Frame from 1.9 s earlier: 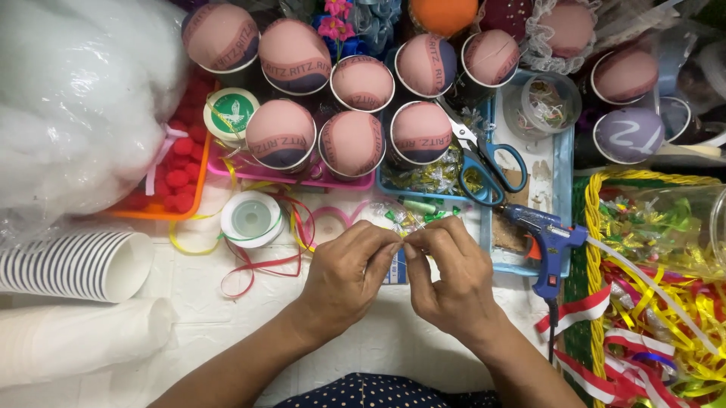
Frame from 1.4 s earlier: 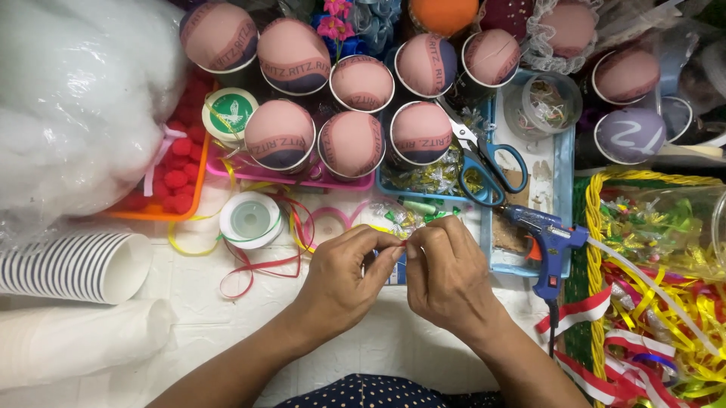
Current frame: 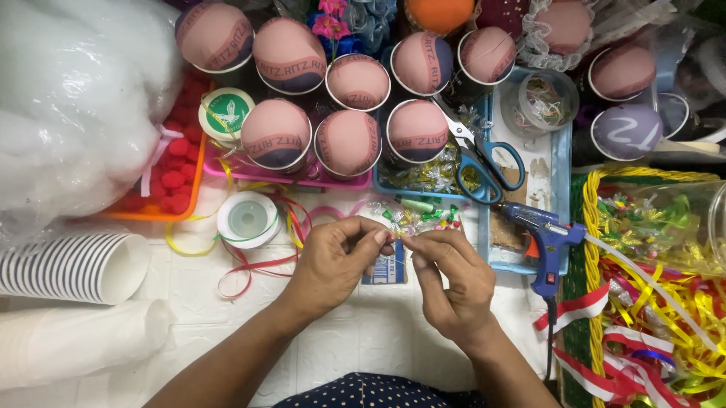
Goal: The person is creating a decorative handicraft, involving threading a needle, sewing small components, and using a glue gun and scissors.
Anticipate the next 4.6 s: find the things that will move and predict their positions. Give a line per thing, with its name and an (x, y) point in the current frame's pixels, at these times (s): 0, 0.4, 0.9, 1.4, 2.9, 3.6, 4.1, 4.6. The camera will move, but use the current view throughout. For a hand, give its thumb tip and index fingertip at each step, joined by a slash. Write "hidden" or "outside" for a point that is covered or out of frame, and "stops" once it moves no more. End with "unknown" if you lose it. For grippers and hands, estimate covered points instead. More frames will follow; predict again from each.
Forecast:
right hand: (420, 251)/(408, 237) (412, 255)/(402, 237) (401, 249)/(392, 232) (425, 253)/(413, 229) (410, 252)/(404, 244) stops

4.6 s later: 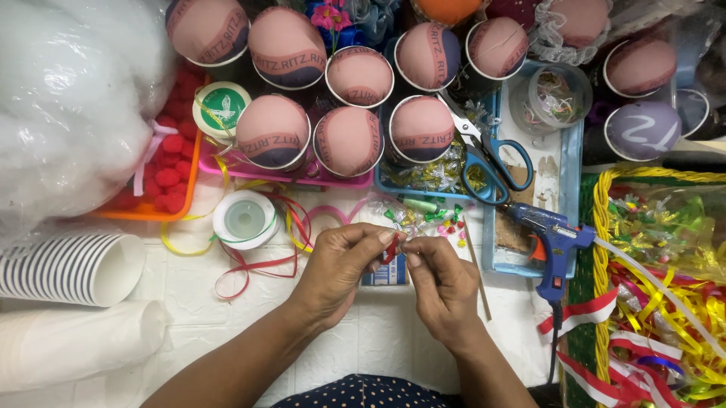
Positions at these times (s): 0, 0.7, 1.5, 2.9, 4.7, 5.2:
right hand: (412, 257)/(406, 251) (414, 255)/(408, 251) (415, 259)/(410, 258) (441, 240)/(436, 216) unknown

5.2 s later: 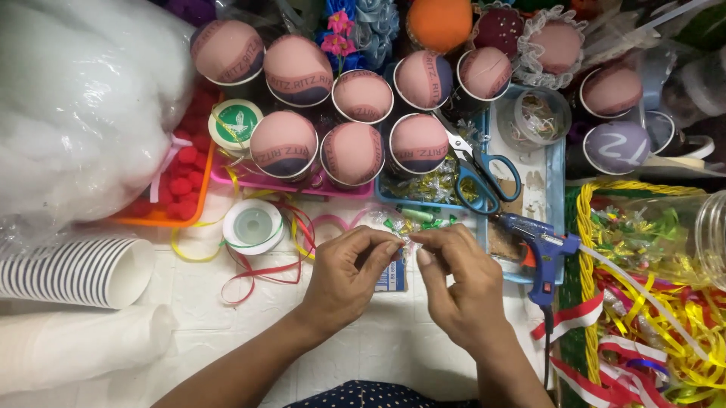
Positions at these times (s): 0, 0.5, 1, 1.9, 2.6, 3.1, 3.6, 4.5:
left hand: (394, 245)/(400, 245) (397, 247)/(400, 253) (404, 258)/(408, 256) (398, 252)/(407, 249) (401, 255)/(404, 255) (404, 259)/(409, 258) (399, 255)/(405, 254) (397, 251)/(401, 254)
right hand: (424, 250)/(415, 239) (413, 248)/(412, 254) (424, 248)/(422, 255) (418, 258)/(409, 246) (419, 251)/(418, 256) (422, 250)/(421, 256) (420, 259)/(412, 261) (416, 254)/(410, 246)

